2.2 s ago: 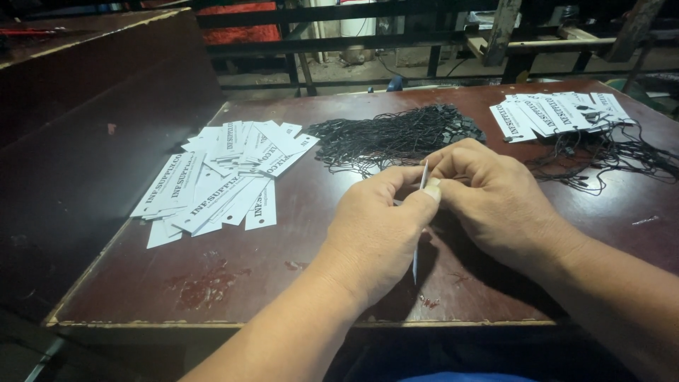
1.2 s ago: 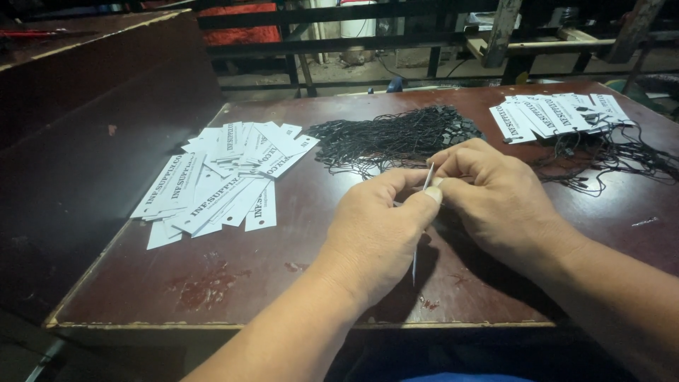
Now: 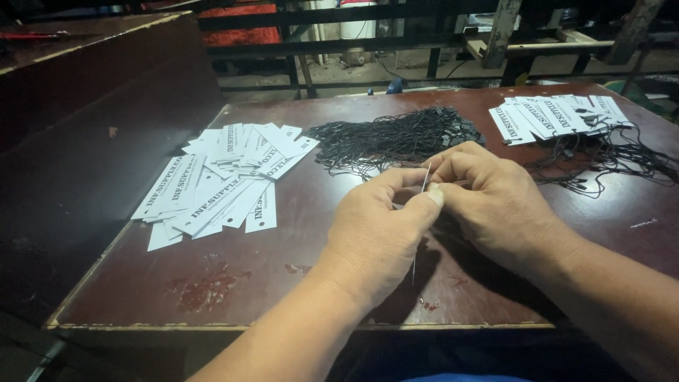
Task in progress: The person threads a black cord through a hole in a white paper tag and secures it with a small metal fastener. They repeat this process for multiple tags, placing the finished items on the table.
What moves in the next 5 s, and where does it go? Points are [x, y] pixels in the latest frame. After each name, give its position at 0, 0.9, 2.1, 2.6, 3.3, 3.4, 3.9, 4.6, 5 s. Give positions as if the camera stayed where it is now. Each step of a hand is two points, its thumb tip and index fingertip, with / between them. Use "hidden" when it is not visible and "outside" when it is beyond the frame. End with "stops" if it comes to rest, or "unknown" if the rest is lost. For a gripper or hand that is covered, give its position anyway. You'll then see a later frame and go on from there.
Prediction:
white paper tag: [417, 230] [419, 231] [418, 241] [418, 248] [424, 251] [424, 252] [429, 250] [426, 251] [421, 251]
black cord with fastener: hidden hidden hidden [428, 223] hidden hidden hidden [451, 190] [451, 189]
left hand: [435, 194]/[444, 184] [430, 187]/[441, 197] [418, 188]/[423, 201] [416, 192]/[414, 206] [411, 192]/[410, 210] [406, 193]/[408, 211] [409, 190]/[411, 210] [414, 189]/[413, 207] [413, 186]/[410, 207]
right hand: [427, 192]/[434, 207] [428, 194]/[437, 203] [424, 191]/[428, 203] [417, 196]/[425, 209] [413, 195]/[414, 201] [413, 194]/[412, 200] [416, 192]/[413, 199] [416, 199]/[414, 205] [418, 194]/[413, 206]

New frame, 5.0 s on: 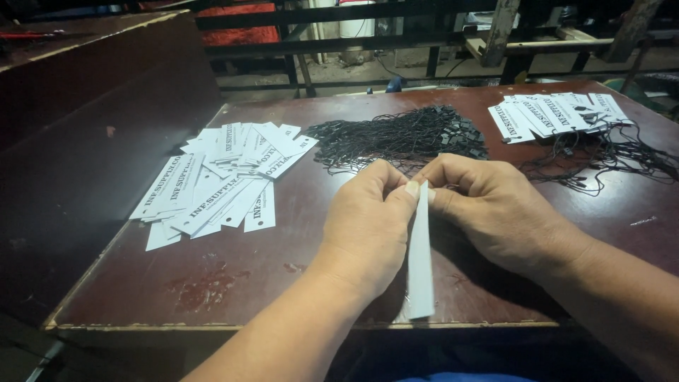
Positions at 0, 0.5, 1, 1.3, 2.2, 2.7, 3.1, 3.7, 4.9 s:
white paper tag: [420, 249] [419, 250] [421, 250] [421, 252] [419, 249] [440, 251] [439, 263] [431, 263] [428, 259]
black cord with fastener: [450, 188] [446, 189] [447, 190] [446, 190] [451, 187] [449, 190] [448, 193] [447, 196] [408, 223]
left hand: [412, 185]/[408, 206] [407, 187]/[406, 210] [408, 191]/[408, 209] [404, 192]/[408, 209] [409, 187]/[412, 207] [413, 192]/[409, 210] [401, 196]/[406, 212] [401, 195]/[408, 212] [294, 118]/[308, 114]
right hand: [417, 193]/[412, 205] [411, 196]/[405, 205] [414, 196]/[409, 204] [413, 199]/[407, 204] [418, 199]/[423, 202] [416, 196]/[412, 210] [416, 201]/[413, 213] [417, 217]/[413, 216] [404, 207]/[408, 223]

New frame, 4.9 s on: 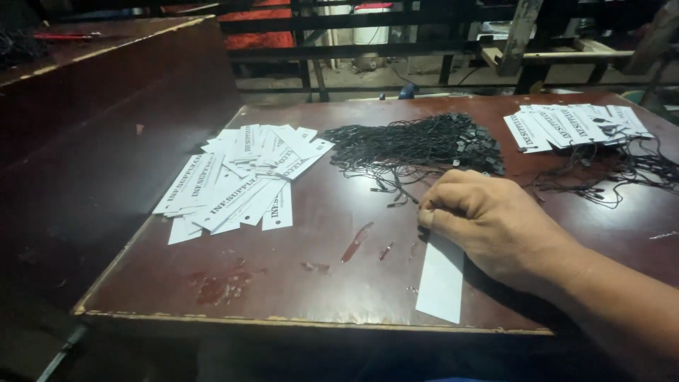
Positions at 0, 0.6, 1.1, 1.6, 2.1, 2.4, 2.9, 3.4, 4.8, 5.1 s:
black cord with fastener: [423, 230] [425, 230] [426, 221] [434, 222] [429, 219] [417, 202] [425, 210] [428, 208] [433, 208] [438, 207]
left hand: [319, 125]/[331, 121] [306, 112]/[312, 97] [303, 116]/[307, 90] [431, 211]/[420, 231] [413, 210]/[417, 228] [379, 188]/[384, 193] [394, 193]/[386, 205] [387, 212]/[372, 225] [337, 174]/[342, 197] [339, 176]/[349, 196]
right hand: [420, 214]/[423, 231] [422, 211]/[423, 229] [427, 199]/[422, 214] [428, 215]/[435, 225] [423, 220]/[437, 227] [421, 218]/[423, 214] [429, 212]/[434, 211] [437, 204]/[442, 212] [439, 196]/[445, 208] [411, 220]/[427, 213]

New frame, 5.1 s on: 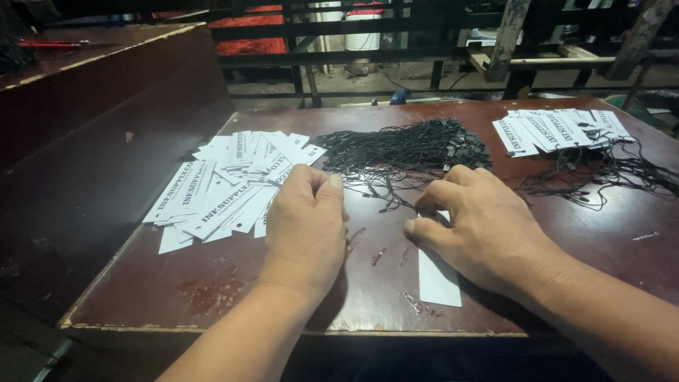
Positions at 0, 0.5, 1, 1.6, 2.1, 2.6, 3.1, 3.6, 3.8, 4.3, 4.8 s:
white paper tag: [436, 260] [442, 254] [449, 245] [452, 239] [463, 238] [466, 232] [462, 206] [518, 112] [524, 114] [537, 112] [624, 71]
black cord with fastener: [429, 209] [438, 207] [438, 197] [430, 198] [437, 189] [441, 185] [450, 175] [486, 166] [491, 167] [497, 174] [607, 136]
left hand: [331, 179]/[341, 199] [329, 178]/[339, 199] [322, 174]/[330, 197] [319, 172]/[328, 194] [317, 172]/[325, 195] [320, 172]/[326, 194] [320, 174]/[326, 195] [349, 187]/[350, 210] [356, 193]/[356, 213] [327, 188]/[339, 178] [353, 201]/[369, 201]
right hand: [403, 222]/[418, 215] [417, 216]/[434, 206] [432, 204]/[435, 198] [431, 201]/[439, 187] [446, 188]/[444, 195] [454, 189]/[450, 185] [449, 188]/[451, 173] [499, 148]/[487, 158] [499, 156]/[506, 153] [508, 159]/[518, 151] [613, 111]/[628, 93]

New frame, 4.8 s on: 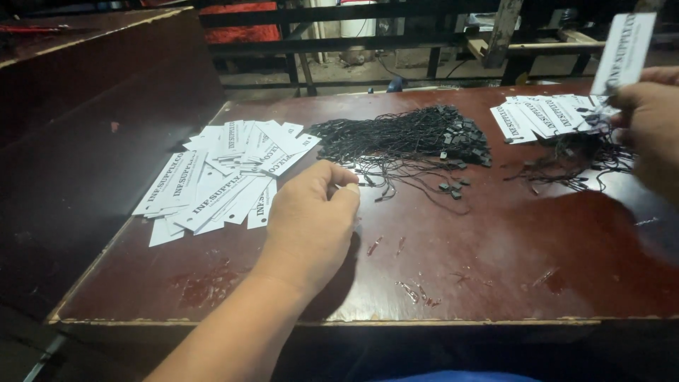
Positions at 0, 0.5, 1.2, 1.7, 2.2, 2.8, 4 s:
white paper tag: [623, 55] [537, 117] stops
right hand: [612, 97]/[627, 77] [555, 118]/[553, 101] [465, 175]/[461, 177] [464, 173]/[471, 178] [483, 165]/[482, 173] [467, 173]/[467, 162] [478, 167]/[471, 163]

